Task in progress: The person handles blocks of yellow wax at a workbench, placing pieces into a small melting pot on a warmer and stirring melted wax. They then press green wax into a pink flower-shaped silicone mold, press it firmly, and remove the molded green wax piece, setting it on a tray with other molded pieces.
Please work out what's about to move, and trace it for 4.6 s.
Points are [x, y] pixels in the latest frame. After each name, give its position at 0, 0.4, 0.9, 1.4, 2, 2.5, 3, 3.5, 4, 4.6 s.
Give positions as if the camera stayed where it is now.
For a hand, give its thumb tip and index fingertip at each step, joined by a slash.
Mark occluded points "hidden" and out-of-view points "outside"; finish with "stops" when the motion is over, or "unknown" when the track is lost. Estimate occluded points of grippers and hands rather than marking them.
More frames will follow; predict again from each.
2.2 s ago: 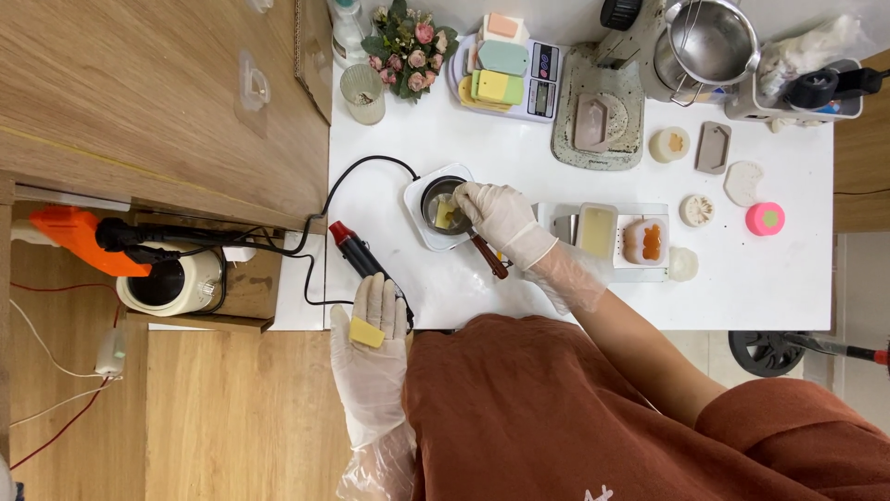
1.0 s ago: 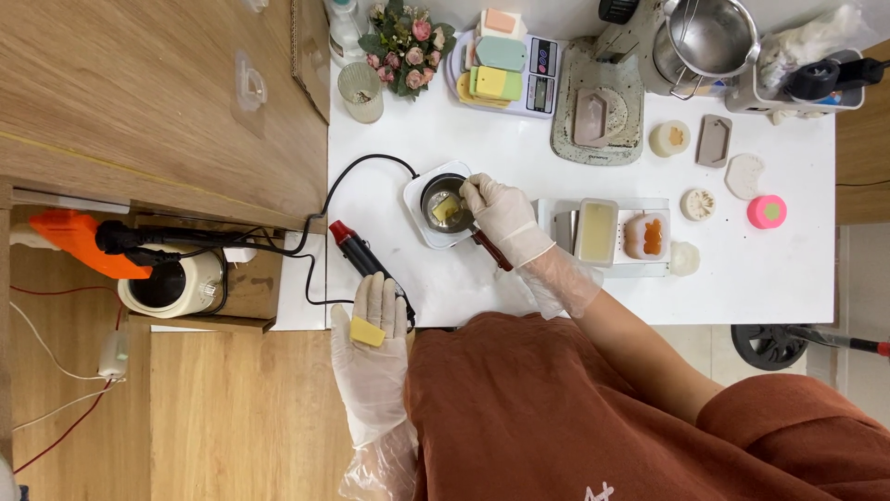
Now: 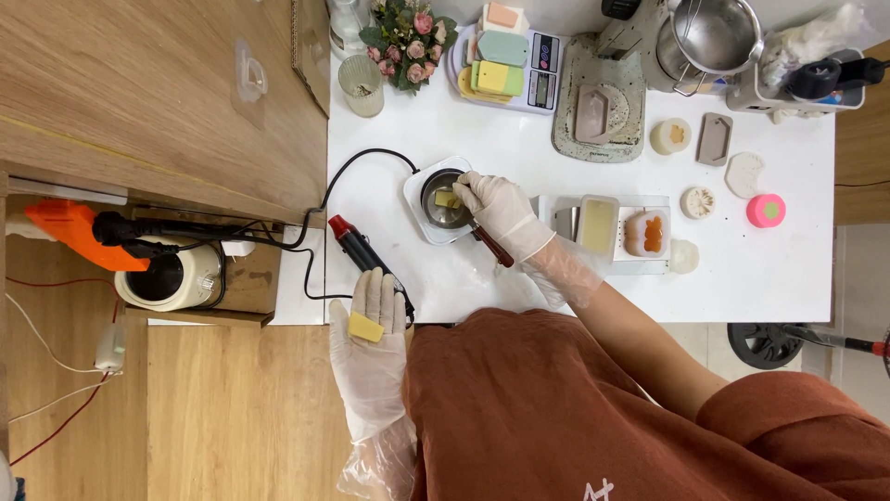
right hand: [456, 189]/[459, 190] [456, 187]/[459, 190] [458, 185]/[461, 188] [457, 188]/[461, 192] [455, 184]/[459, 188] [450, 189]/[454, 192] [458, 178]/[460, 181] [453, 177]/[463, 188] [464, 172]/[464, 175] [460, 183]/[465, 187]

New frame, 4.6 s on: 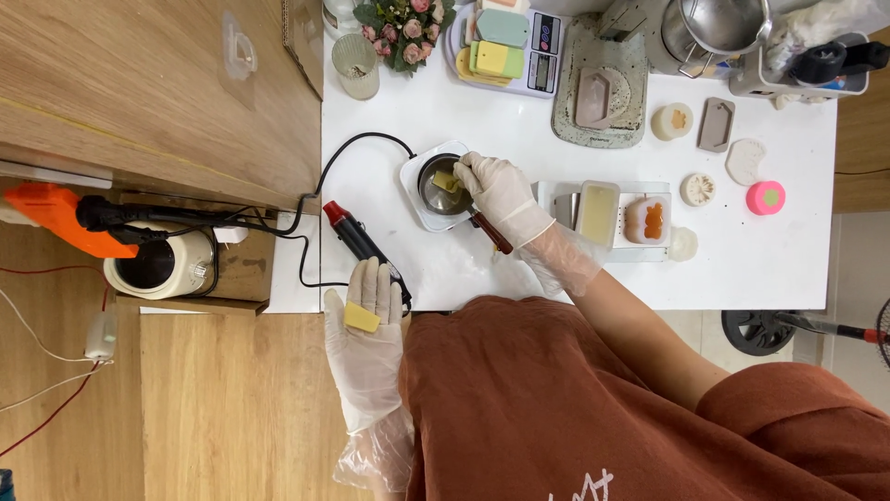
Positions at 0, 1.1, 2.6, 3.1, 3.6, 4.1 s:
gold stirring spoon: [456, 182] [453, 187] [457, 183] [455, 185] [454, 189] [465, 205]
small yellow wax chunk: [445, 181] [444, 194] [442, 186] [445, 189] [438, 191] [444, 202]
left hand: [324, 299]/[362, 266] [329, 296]/[367, 263] [330, 295]/[367, 263] [333, 293]/[368, 263] [338, 292]/[372, 265] [344, 288]/[377, 261]
right hand: [458, 170]/[463, 173] [457, 175]/[461, 177] [464, 173]/[467, 176] [465, 173]/[465, 179] [467, 180]/[465, 180] [483, 212]/[480, 205]

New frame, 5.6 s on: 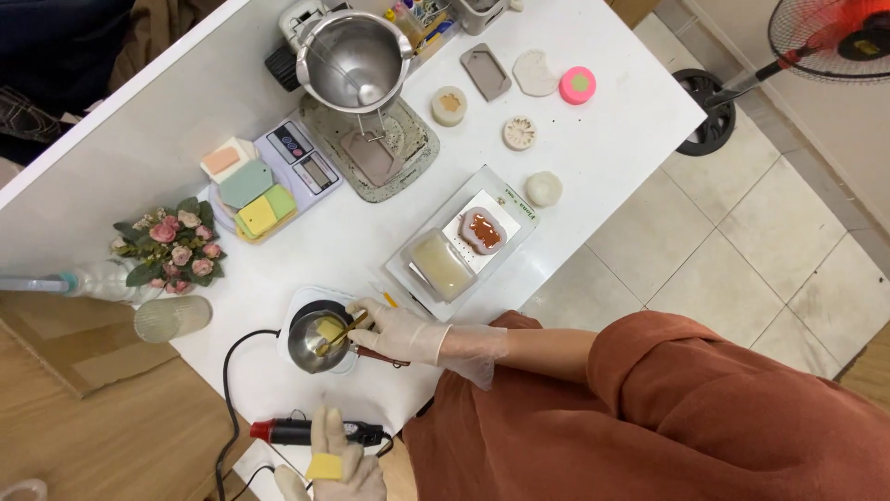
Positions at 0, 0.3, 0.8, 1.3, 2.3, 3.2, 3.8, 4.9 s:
small steel melting pot with wooden handle: [320, 340] [320, 340] [320, 340] [320, 340] [320, 340] [320, 340] [320, 340] [340, 325]
gold stirring spoon: [342, 334] [347, 327] [338, 335] [339, 336] [332, 338] [318, 360] [341, 367] [332, 354]
flat yellow wax piece: [325, 466] [331, 439] [307, 386] hidden hidden hidden hidden hidden
left hand: [282, 454]/[322, 396] [299, 440]/[316, 398] [308, 381]/[283, 368] [294, 328]/[292, 333] [299, 343]/[305, 342] outside [402, 376]/[411, 358] [361, 374]/[384, 360]
right hand: [352, 338]/[350, 312] [359, 326]/[361, 290] [352, 329]/[352, 302] [353, 324]/[356, 322] [343, 327]/[348, 320] [318, 357]/[322, 346] [344, 363]/[342, 351] [339, 351]/[340, 341]

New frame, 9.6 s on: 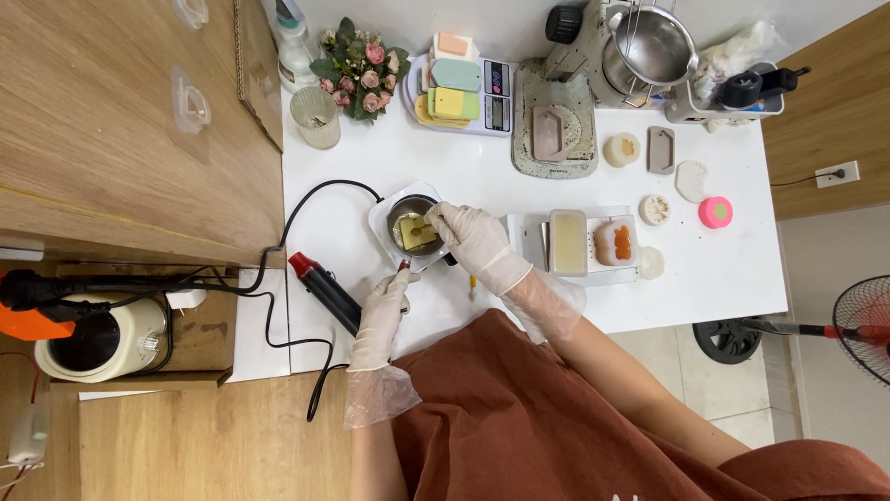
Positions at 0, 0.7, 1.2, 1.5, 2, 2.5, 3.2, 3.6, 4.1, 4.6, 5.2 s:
gold stirring spoon: [424, 225] [430, 222] [432, 227] [430, 228] [430, 229] [437, 220] [441, 218] [441, 221] stops

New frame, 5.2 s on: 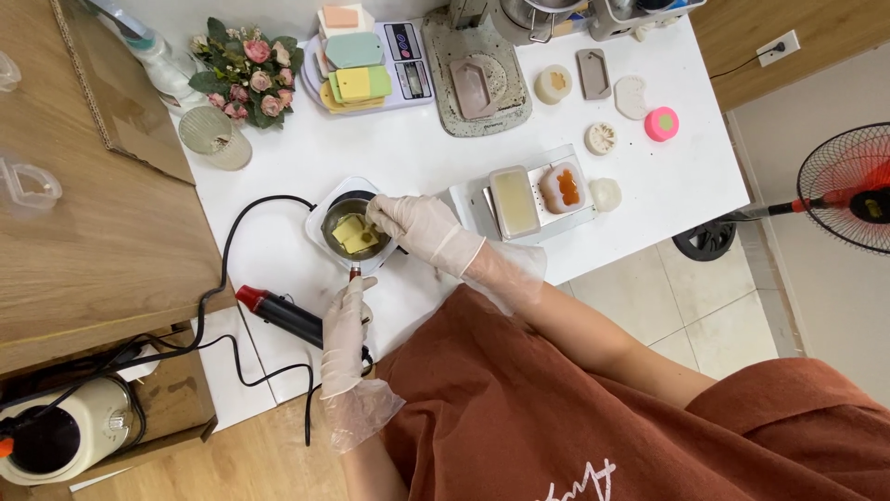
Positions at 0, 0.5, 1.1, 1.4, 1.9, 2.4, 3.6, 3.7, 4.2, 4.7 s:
small steel melting pot with wooden handle: [356, 228] [356, 229] [357, 228] [358, 228] [371, 234] [385, 251] [374, 248] [374, 247] [384, 248] [364, 233]
gold stirring spoon: [371, 230] [373, 222] [371, 210] [375, 221] stops
small peach wax piece: [341, 17] [341, 17] [341, 17] [341, 17] [341, 17] [349, 15] outside outside [365, 16] [329, 2]
left hand: [357, 282]/[375, 282] [356, 281]/[374, 282] [357, 283]/[375, 283] [356, 282]/[375, 281] [367, 286]/[386, 284] [381, 304]/[397, 300] [369, 300]/[385, 300] [369, 299]/[382, 298] [375, 298]/[390, 296] [362, 288]/[380, 286]
right hand: [373, 216]/[373, 213] [375, 214]/[378, 211] [390, 194]/[382, 197] [390, 207]/[403, 191] [376, 23]/[382, 9] [367, 28]/[367, 10] outside outside [374, 8]/[373, 8] [365, 61]/[369, 52]

